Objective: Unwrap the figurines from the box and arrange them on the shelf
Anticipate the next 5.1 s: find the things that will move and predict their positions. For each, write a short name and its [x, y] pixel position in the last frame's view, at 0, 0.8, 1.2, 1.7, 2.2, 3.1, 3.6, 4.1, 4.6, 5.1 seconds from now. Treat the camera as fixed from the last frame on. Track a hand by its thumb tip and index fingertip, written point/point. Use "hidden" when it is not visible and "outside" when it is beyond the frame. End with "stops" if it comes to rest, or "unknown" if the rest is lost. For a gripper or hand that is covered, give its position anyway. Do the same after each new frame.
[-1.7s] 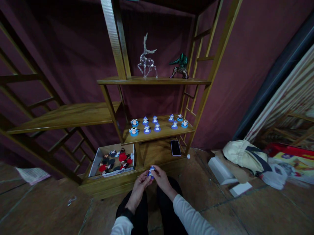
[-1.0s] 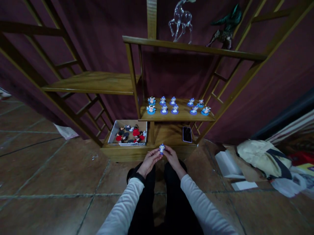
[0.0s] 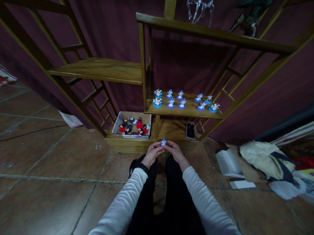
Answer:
purple and white figurine: [163, 142] [163, 145] [163, 144] [163, 144] [162, 145] [167, 145] [187, 122] [197, 92] [191, 95] [188, 96]
right hand: [165, 146]/[164, 142] [164, 147]/[163, 143] [166, 147]/[163, 142] [166, 147]/[166, 141] [165, 148]/[165, 141] [166, 147]/[167, 140] [187, 124]/[187, 117] [197, 93]/[197, 87] [192, 95]/[190, 91] [190, 97]/[188, 93]

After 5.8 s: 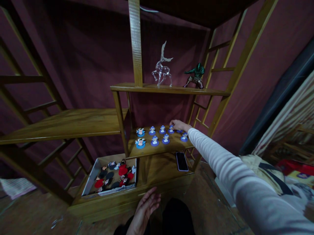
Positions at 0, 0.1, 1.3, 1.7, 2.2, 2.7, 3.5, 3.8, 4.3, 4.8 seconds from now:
right hand: [172, 130]/[170, 127] [172, 130]/[170, 126] [151, 132]/[148, 130] [150, 133]/[148, 130] [151, 133]/[148, 130] [152, 133]/[147, 130] [161, 131]/[157, 130] [159, 130]/[156, 129] [171, 130]/[167, 128] [171, 130]/[168, 129]

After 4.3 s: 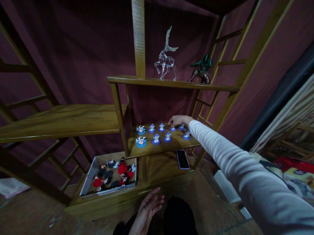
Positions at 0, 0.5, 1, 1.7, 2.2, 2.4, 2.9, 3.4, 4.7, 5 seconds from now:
right hand: [173, 128]/[169, 126] [173, 128]/[169, 127] [172, 127]/[168, 126] [182, 127]/[179, 125] [182, 124]/[180, 121] [185, 130]/[182, 127] [171, 137]/[165, 131] [171, 139]/[166, 137] [155, 140]/[151, 139] [154, 139]/[150, 136]

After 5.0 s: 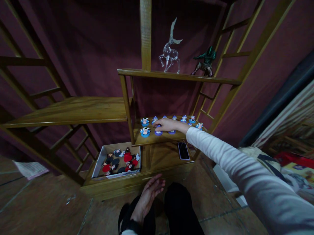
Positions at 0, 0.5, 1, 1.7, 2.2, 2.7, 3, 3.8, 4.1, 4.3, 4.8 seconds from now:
purple and white figurine: [172, 132] [172, 132] [172, 132] [172, 132] [172, 132] [171, 129] [171, 129] [176, 126] [179, 127] stops
right hand: [157, 129]/[152, 126] [187, 124]/[183, 121] [191, 129]/[186, 127] [191, 128]/[186, 127] [175, 132]/[170, 123] [172, 133]/[168, 125] [172, 134]/[168, 125] [177, 126]/[173, 124] [181, 128]/[177, 125] stops

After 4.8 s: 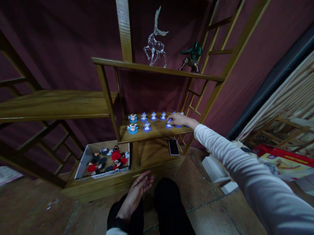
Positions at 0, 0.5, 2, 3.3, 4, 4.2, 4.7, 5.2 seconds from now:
left hand: [147, 178]/[150, 172] [147, 179]/[150, 172] [78, 172]/[73, 170] [73, 164]/[67, 161] stops
right hand: [170, 124]/[167, 122] [170, 124]/[166, 123] [116, 164]/[112, 164] [119, 151]/[116, 149] [116, 164]/[116, 159] [118, 161]/[117, 159] [116, 151]/[114, 150] [105, 156]/[107, 154]

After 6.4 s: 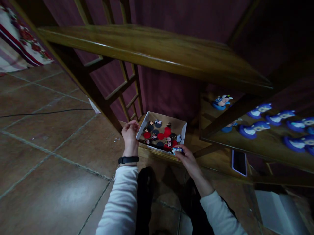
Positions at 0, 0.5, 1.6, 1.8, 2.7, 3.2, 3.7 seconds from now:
white and blue figurine without a base: [178, 150] [177, 148] [184, 166] [183, 171] [180, 177] [181, 175] [186, 181]
round red figurine base: hidden hidden [173, 165] [175, 173] [173, 178] [173, 177] [178, 181]
left hand: [135, 126]/[135, 122] [162, 136]/[162, 133] [172, 167]/[174, 163] [174, 177]/[174, 173] [176, 182]/[175, 177] [177, 182]/[175, 177] [183, 185]/[180, 183]
right hand: [175, 152]/[175, 148] [175, 150]/[175, 147] [182, 171]/[182, 158] [182, 176]/[181, 165] [182, 179]/[177, 169] [181, 177]/[177, 168] [186, 182]/[180, 173]

